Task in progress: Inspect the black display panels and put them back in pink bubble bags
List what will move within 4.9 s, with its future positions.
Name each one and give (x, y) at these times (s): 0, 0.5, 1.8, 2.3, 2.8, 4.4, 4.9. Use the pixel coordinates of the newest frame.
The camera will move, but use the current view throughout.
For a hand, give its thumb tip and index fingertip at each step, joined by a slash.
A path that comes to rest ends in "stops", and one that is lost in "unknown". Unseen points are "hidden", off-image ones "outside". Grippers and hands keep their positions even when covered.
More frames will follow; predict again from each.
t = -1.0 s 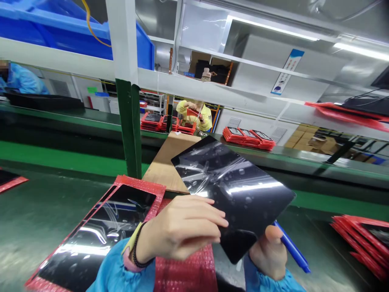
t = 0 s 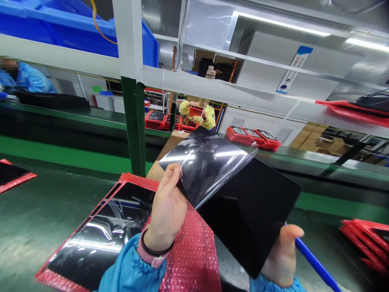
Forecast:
black display panel: (234, 197) (186, 167) (200, 179) (195, 192) (196, 197) (227, 221) (246, 227)
blue pen: (316, 264) (242, 228) (280, 260) (303, 271) (323, 271) hidden (314, 228)
left hand: (177, 166)/(177, 166) (155, 194)/(161, 196) (149, 164)/(151, 164) unknown
right hand: (279, 212)/(261, 191) (218, 214)/(251, 182) (233, 226)/(228, 210) (249, 228)/(245, 223) (258, 226)/(248, 229) unknown

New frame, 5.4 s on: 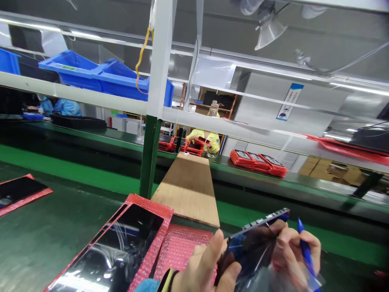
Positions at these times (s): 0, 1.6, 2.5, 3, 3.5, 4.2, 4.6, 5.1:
black display panel: (252, 255) (233, 261) (239, 263) outside outside outside outside (109, 258)
pink bubble bag: (178, 253) (178, 253) (178, 253) (178, 253) (178, 253) outside outside (113, 279)
blue pen: (307, 255) (307, 265) (307, 260) (274, 270) (257, 274) outside outside outside
left hand: (219, 273)/(216, 234) (208, 212)/(205, 189) (210, 224)/(232, 220) (200, 226)/(202, 221) (186, 223)/(184, 219) outside/(158, 284) (179, 274)/(179, 254) (117, 227)/(126, 215)
right hand: (281, 237)/(300, 236) (264, 229)/(268, 222) (273, 237)/(296, 237) (246, 241)/(247, 232) (238, 253)/(236, 256) outside/(206, 287) outside/(208, 280) outside

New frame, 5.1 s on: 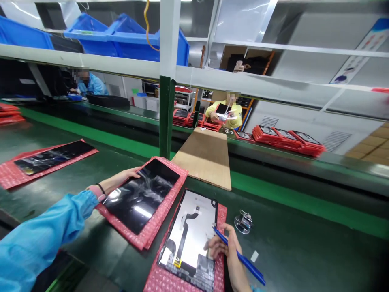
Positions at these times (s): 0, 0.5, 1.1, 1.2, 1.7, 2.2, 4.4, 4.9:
black display panel: (190, 238) (190, 238) (192, 236) (193, 235) (201, 223) (225, 196) (248, 178) (206, 149)
pink bubble bag: (143, 200) (139, 192) stops
blue pen: (240, 256) (232, 265) (238, 249) (239, 245) (263, 250) (327, 251) (330, 235) (257, 206)
left hand: (144, 175)/(150, 169) (161, 194)/(164, 184) (179, 216)/(176, 211) (188, 219)/(184, 213) (193, 208)/(192, 188) (213, 180)/(208, 159) (194, 151)/(193, 150) (172, 161)/(175, 160)
right hand: (230, 231)/(218, 229) (203, 247)/(215, 262) (218, 230)/(222, 245) (224, 226)/(223, 241) (247, 222)/(238, 216) (259, 201)/(255, 194) (293, 204)/(262, 189) (233, 187)/(272, 168)

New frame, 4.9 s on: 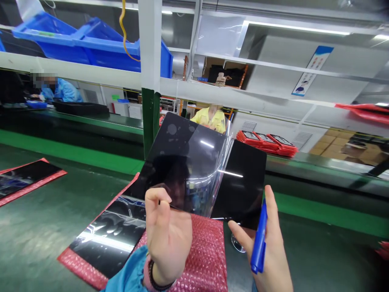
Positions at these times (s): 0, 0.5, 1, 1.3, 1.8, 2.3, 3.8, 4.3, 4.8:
black display panel: (199, 172) (202, 174) (207, 180) (206, 181) (206, 180) (206, 180) (201, 204) (203, 211) (212, 226)
blue pen: (260, 237) (280, 254) (293, 267) (291, 266) (277, 264) (281, 266) (301, 286) (307, 282) (270, 267)
left hand: (161, 198)/(165, 196) (154, 168)/(154, 167) (155, 168)/(156, 167) (155, 168)/(156, 166) (154, 169)/(154, 166) (154, 168)/(155, 166) (153, 165)/(152, 175) (161, 169)/(159, 177) (175, 181)/(188, 188)
right hand: (232, 216)/(268, 187) (251, 238)/(255, 189) (249, 236)/(248, 230) (245, 233)/(246, 227) (230, 250)/(240, 209) (240, 238)/(238, 215) (254, 245)/(251, 261) (251, 235)/(240, 227) (225, 241)/(238, 206)

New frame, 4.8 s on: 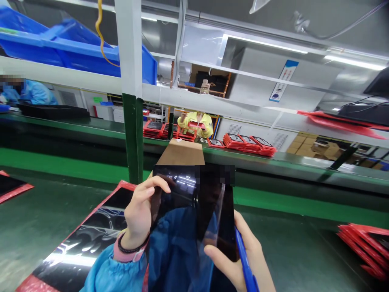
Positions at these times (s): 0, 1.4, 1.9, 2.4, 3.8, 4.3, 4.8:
black display panel: (192, 230) (225, 227) (224, 223) (223, 221) (218, 228) (213, 231) (215, 234)
blue pen: (245, 261) (274, 218) (267, 214) (263, 213) (272, 218) (275, 222) (277, 226)
left hand: (155, 188)/(168, 193) (208, 246)/(163, 189) (200, 260)/(192, 210) (202, 237)/(196, 202) (185, 223)/(204, 224) (187, 201)/(189, 174) (188, 195)/(188, 171)
right hand: (206, 242)/(218, 207) (250, 214)/(264, 215) (246, 211)/(260, 209) (243, 210)/(255, 208) (252, 209)/(258, 200) unknown

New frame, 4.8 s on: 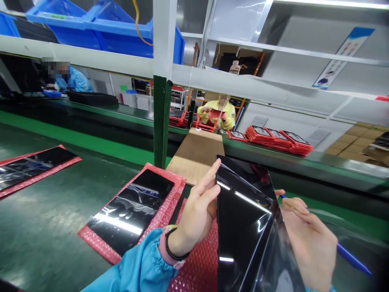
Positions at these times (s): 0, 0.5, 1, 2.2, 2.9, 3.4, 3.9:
black display panel: (252, 231) (253, 239) (223, 255) (171, 238) hidden hidden hidden
pink bubble bag: (201, 260) (201, 260) (201, 260) (176, 248) hidden hidden hidden
blue pen: (328, 238) (330, 242) (278, 245) (277, 246) (279, 242) (290, 262) hidden
left hand: (220, 185)/(220, 160) (220, 183)/(218, 161) (206, 196)/(210, 183) (169, 206)/(172, 189) unknown

